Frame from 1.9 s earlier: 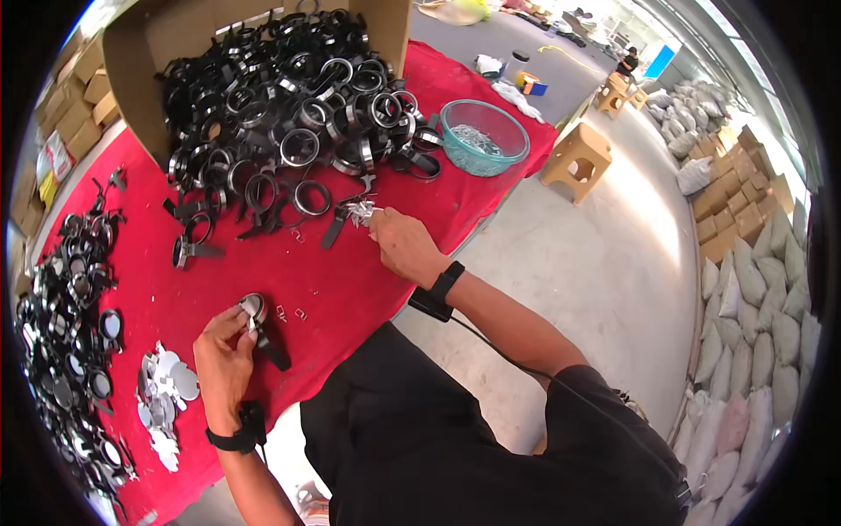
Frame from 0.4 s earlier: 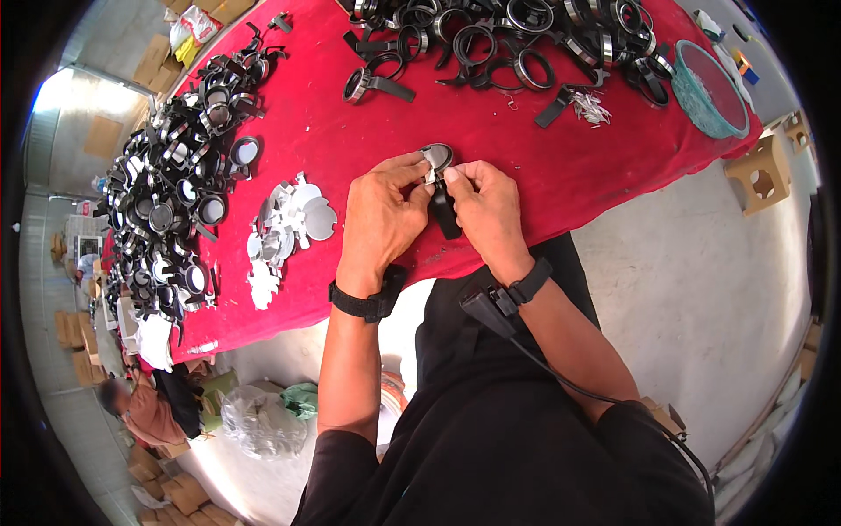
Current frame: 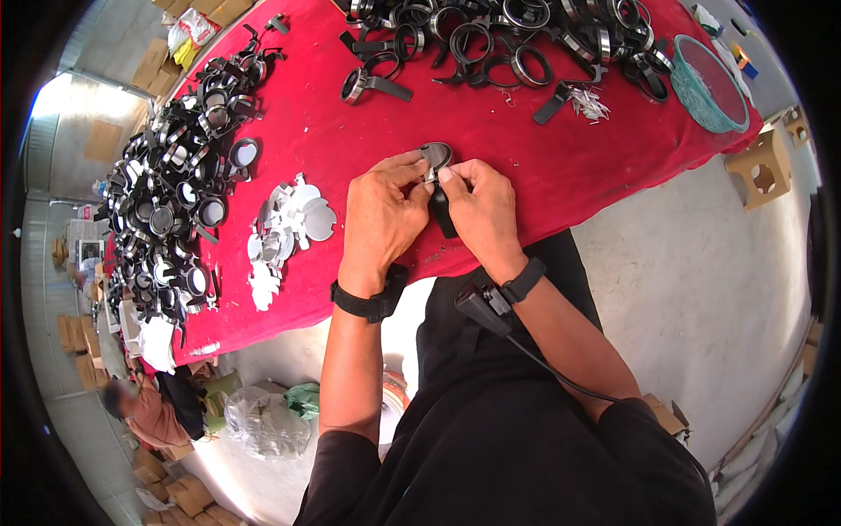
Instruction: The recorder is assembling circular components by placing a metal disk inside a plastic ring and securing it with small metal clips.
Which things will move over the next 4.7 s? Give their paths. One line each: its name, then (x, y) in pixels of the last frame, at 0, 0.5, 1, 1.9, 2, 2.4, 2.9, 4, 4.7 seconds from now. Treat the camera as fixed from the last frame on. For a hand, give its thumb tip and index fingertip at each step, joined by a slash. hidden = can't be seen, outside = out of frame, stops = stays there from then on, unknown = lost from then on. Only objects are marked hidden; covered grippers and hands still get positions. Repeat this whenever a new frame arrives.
black handled ring with metal lid: (436, 160) (438, 162) (436, 160) (439, 162) (439, 162) (440, 165) (448, 162) (455, 159) (445, 164)
flat dark gray pressing tool: (549, 107) (549, 107) (549, 107) (549, 107) (549, 107) (549, 107) (537, 100) (460, 156) (507, 141)
left hand: (424, 187)/(424, 160) (425, 188)/(426, 162) (425, 183)/(425, 157) (428, 188)/(429, 160) (428, 186)/(429, 159) (434, 193)/(425, 161) (457, 210)/(434, 157) (458, 181)/(447, 156) (471, 202)/(436, 147)
right hand: (442, 171)/(448, 177) (443, 194)/(443, 173) (452, 184)/(451, 170) (452, 192)/(448, 177) (449, 198)/(443, 178) (553, 130)/(542, 113) (552, 103)/(550, 102) (462, 180)/(475, 164) (508, 153)/(513, 150)

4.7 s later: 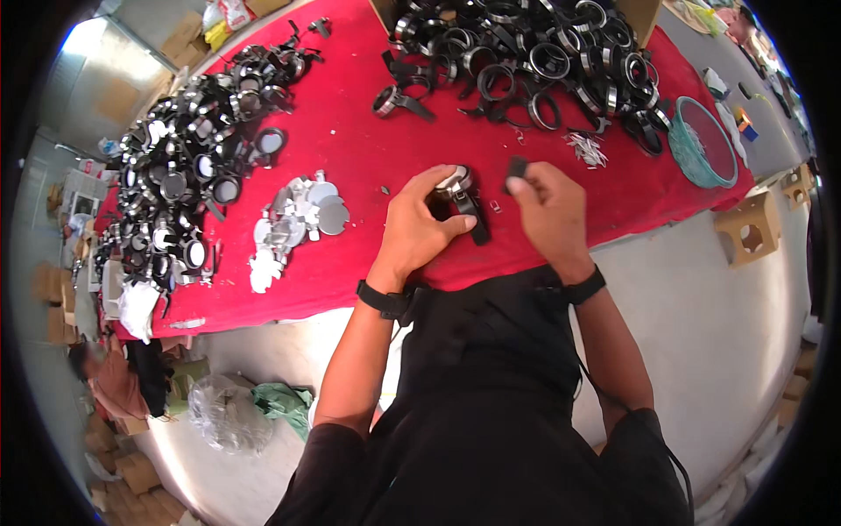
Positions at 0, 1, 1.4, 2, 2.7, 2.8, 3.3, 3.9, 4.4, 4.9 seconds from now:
black handled ring with metal lid: (456, 185) (213, 87) hidden hidden hidden hidden hidden hidden hidden hidden
black handled ring with steel band: (388, 101) (388, 101) (388, 101) (396, 109) (420, 169) (420, 169) (463, 167) stops
round metal disk with tab: hidden hidden hidden hidden hidden hidden (307, 203) (416, 191) (420, 196) (455, 179)
flat dark gray pressing tool: (515, 172) (536, 182) (554, 174) (573, 167) (588, 158) stops
left hand: (474, 222)/(451, 169) (232, 76)/(209, 75) (334, 155)/(325, 139) (382, 117)/(397, 100) (326, 216)/(320, 186) (319, 222)/(314, 195) (325, 201)/(318, 197) (401, 202)/(404, 210) (413, 209)/(418, 223) (442, 180)/(443, 202)
right hand: (514, 183)/(518, 182) (532, 189)/(533, 192) (552, 179)/(553, 176) (572, 168)/(578, 162) (440, 232)/(456, 193) (439, 226)/(452, 187) (454, 218)/(469, 187) (433, 225)/(440, 206) (442, 230)/(444, 210) (479, 199)/(482, 184)

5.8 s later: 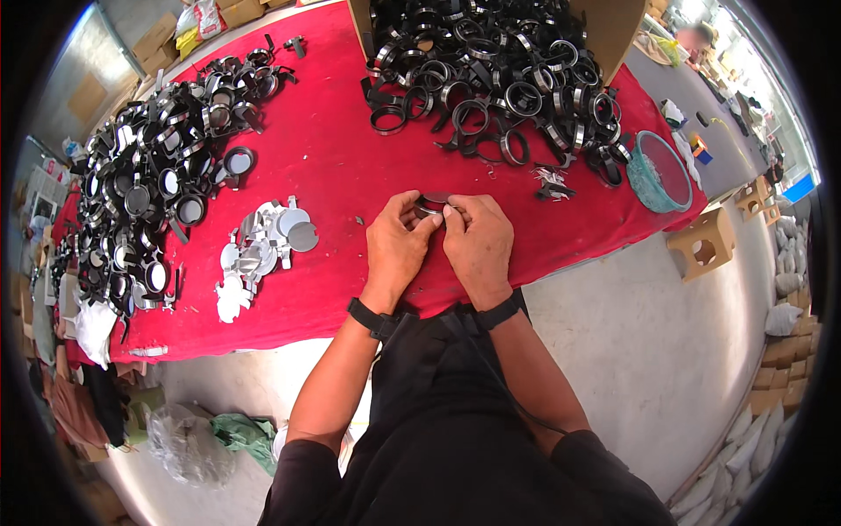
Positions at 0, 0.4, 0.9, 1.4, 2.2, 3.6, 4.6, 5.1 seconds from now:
black handled ring with steel band: (432, 206) (432, 206) (435, 209) (416, 217) (420, 213) (427, 211) (422, 212) (420, 213)
round metal disk with tab: (432, 203) (433, 201) (434, 204) (412, 214) (417, 207) (426, 205) (417, 206) (414, 207)
small wire spring clip: hidden hidden hidden hidden (462, 237) (423, 217) hidden hidden
left hand: (438, 216)/(415, 193) (433, 221)/(419, 194) (423, 221)/(417, 201) (398, 236)/(397, 210) (414, 253)/(407, 212) (418, 225)/(417, 208) (404, 229)/(405, 212) (400, 228)/(402, 209)
right hand: (452, 209)/(454, 201) (454, 214)/(453, 206) (448, 210)/(451, 208) (419, 208)/(430, 211) (472, 235)/(472, 228) (438, 224)/(435, 215) (551, 202)/(554, 204) (561, 196)/(562, 189)

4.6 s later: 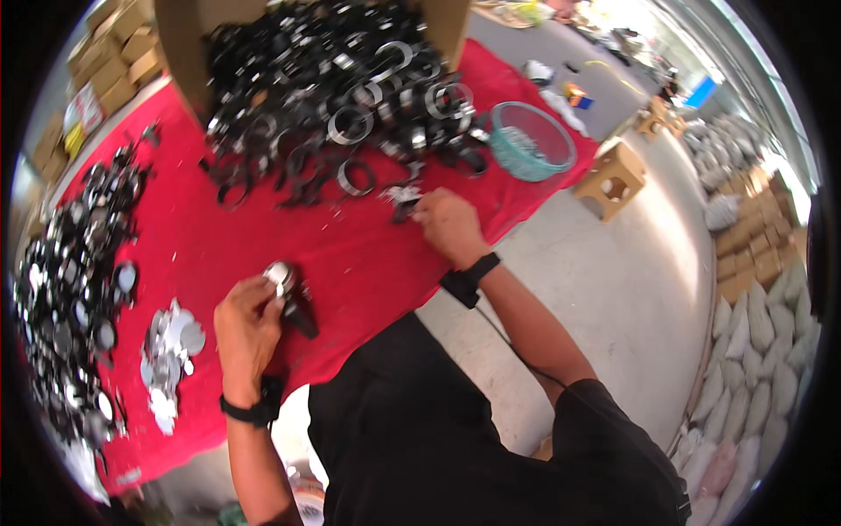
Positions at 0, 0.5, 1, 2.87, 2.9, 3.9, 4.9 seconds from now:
flat dark gray pressing tool: (405, 209) (405, 209) (405, 209) (405, 209) (405, 209) (405, 209) (376, 232)
left hand: (272, 302)/(268, 284) (270, 301)/(266, 282) (279, 301)/(274, 282) (284, 298)/(279, 281) (285, 298)/(279, 280) (281, 294)/(275, 275) (315, 303)/(283, 271)
right hand: (418, 214)/(422, 215) (425, 206)/(423, 198) (336, 273)/(326, 261) (308, 290)/(302, 280) (311, 291)/(302, 279) (306, 309)/(296, 287) (380, 243)/(387, 222)

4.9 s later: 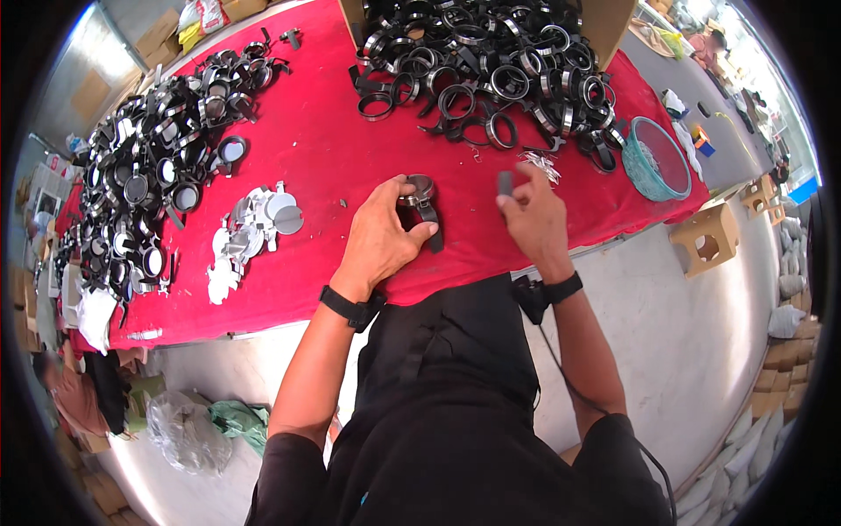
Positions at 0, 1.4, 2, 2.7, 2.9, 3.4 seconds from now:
black handled ring with steel band: (418, 192) (420, 194) (412, 207) (402, 204) (405, 204) (412, 204)
round metal disk with tab: (418, 185) (419, 188) (414, 202) (401, 199) (404, 198) (409, 198)
flat dark gray pressing tool: (505, 187) (431, 200) (471, 217) (434, 212) (422, 213) hidden
left hand: (428, 228)/(407, 188) (432, 226)/(420, 189) (401, 241)/(405, 194) (409, 241)/(400, 197) (417, 246)/(403, 201) (426, 238)/(411, 198)
right hand: (505, 198)/(516, 181) (440, 208)/(436, 195) (468, 214)/(466, 207) (444, 212)/(446, 209) (426, 219)/(430, 214) (431, 224)/(437, 225)

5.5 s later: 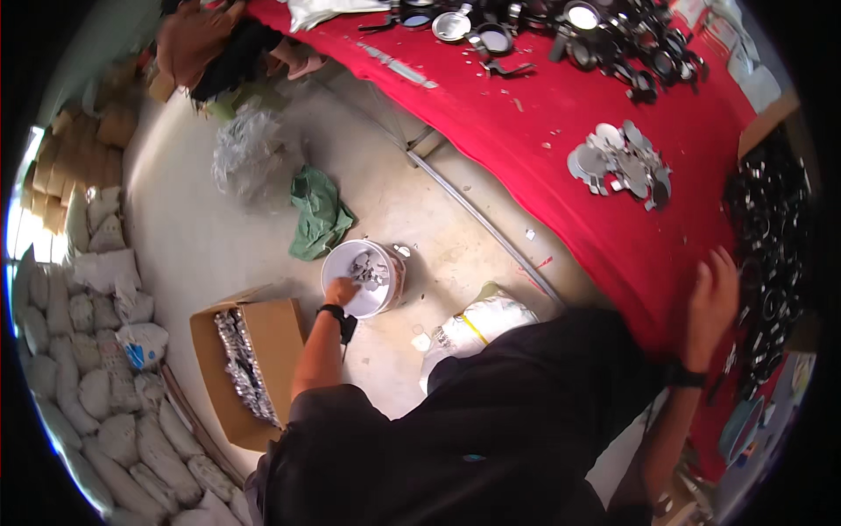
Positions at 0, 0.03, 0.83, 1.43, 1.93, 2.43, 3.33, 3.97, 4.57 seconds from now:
green cloth: (318, 213) (318, 213) (314, 206) (320, 204) (319, 211) (318, 211) (340, 221) (348, 152) (765, 270)
left hand: (358, 280)/(349, 278) (367, 291)/(357, 289) (335, 247)/(323, 230) (325, 236)/(315, 216) (322, 228)/(315, 209) (318, 226)/(312, 227) (299, 202)/(300, 204) (294, 122)/(302, 125) unknown
right hand: (708, 284)/(715, 272) (688, 253)/(692, 238) (468, 107)/(434, 72) (456, 110)/(429, 73) (445, 116)/(426, 78) (449, 116)/(431, 78) (432, 109)/(415, 73) (455, 209)/(465, 143) (586, 270)/(614, 241)

